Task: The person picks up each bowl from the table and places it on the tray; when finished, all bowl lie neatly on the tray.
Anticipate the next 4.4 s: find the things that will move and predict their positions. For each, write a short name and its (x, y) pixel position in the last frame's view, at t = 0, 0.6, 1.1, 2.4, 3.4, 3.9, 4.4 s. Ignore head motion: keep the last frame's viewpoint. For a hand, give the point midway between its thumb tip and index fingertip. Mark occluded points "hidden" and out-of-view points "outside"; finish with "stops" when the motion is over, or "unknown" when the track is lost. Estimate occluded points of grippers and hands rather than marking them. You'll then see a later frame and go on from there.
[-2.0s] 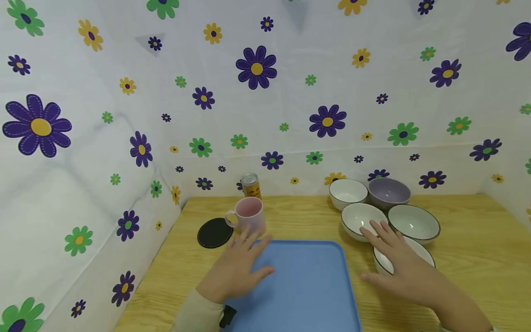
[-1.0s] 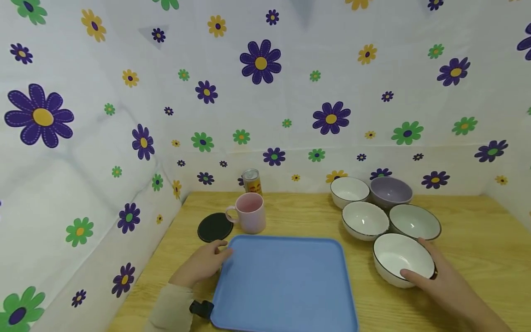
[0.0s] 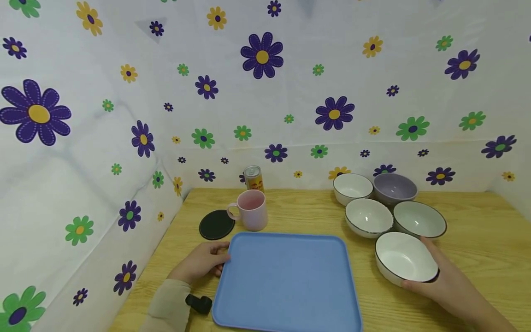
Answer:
white bowl with dark rim: (407, 260) (382, 261) (338, 259) (303, 250) (276, 238) (257, 239) (246, 241)
right hand: (409, 252) (385, 255) (343, 251) (308, 243) (280, 230) (259, 232) (246, 237)

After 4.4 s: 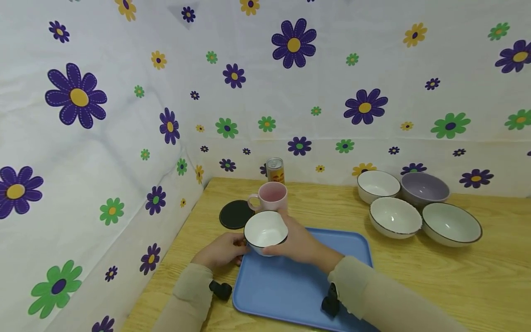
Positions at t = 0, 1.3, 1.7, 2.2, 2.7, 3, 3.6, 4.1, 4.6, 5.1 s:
right hand: (267, 229) (267, 231) (271, 231) (291, 229) (309, 239) (322, 242) (353, 223) (430, 193) (455, 204) (449, 211)

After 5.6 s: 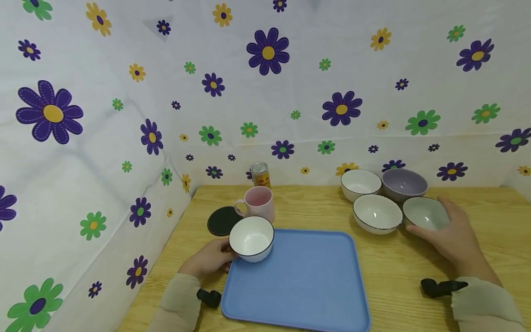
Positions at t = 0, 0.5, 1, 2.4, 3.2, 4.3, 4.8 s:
pale green bowl with dark rim: (428, 217) (433, 212) (426, 202) (336, 230) (314, 260) (287, 277) (267, 280)
right hand: (421, 209) (428, 204) (421, 194) (330, 228) (307, 257) (284, 272) (264, 275)

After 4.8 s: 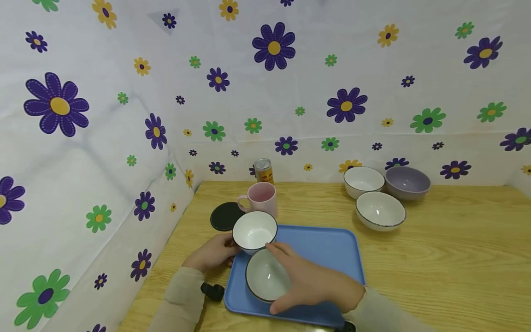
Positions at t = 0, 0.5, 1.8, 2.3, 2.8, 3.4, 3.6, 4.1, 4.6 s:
pale green bowl with dark rim: (270, 275) (265, 276) (248, 286) stops
right hand: (268, 270) (262, 271) (245, 281) (253, 277) (288, 242) (369, 187) (372, 191) (374, 202) (374, 204)

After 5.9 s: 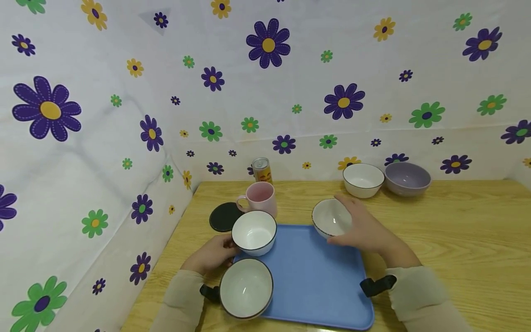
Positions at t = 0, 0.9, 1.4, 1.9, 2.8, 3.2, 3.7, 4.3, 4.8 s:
cream bowl with speckled rim: (334, 219) (310, 232) (299, 235) stops
right hand: (330, 214) (309, 225) (300, 229) (309, 218) (397, 188) (416, 180) (412, 178) (410, 176) (418, 180)

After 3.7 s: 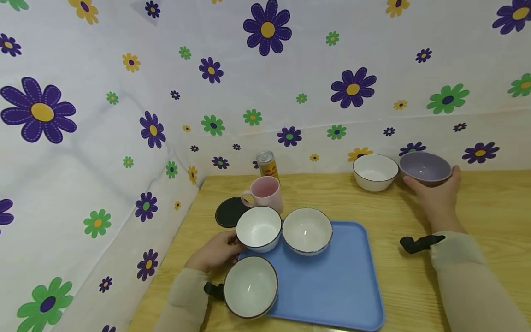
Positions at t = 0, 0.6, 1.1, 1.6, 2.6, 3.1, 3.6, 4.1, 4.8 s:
purple bowl: (425, 170) (425, 170) (435, 173) (444, 182) (412, 213) (378, 231) (340, 270) (326, 293) (324, 293)
right hand: (429, 170) (427, 168) (437, 172) (445, 181) (418, 211) (384, 229) (348, 261) (335, 282) (333, 281)

